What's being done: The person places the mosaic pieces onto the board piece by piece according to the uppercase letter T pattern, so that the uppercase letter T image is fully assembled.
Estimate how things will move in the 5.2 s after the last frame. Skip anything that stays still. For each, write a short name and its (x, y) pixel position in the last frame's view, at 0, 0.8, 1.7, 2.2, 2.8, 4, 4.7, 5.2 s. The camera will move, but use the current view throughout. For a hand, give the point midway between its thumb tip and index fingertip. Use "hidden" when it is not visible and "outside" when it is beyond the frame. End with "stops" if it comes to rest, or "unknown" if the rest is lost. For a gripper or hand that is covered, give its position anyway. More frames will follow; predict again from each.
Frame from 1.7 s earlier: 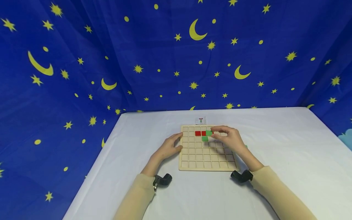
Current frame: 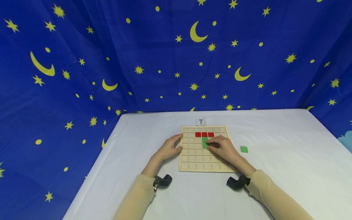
green square mosaic tile: (244, 149) (244, 149) (244, 149) (244, 149) (244, 149) (246, 147) (226, 137) (211, 139)
right hand: (206, 145) (206, 145) (215, 134) (240, 132) (247, 144) (247, 146) (228, 136) (212, 139)

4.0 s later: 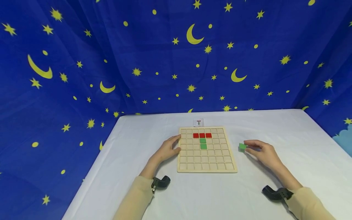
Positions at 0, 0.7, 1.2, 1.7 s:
green square mosaic tile: (243, 147) (223, 137) (208, 140) (204, 146)
right hand: (244, 146) (225, 137) (209, 139) (206, 145)

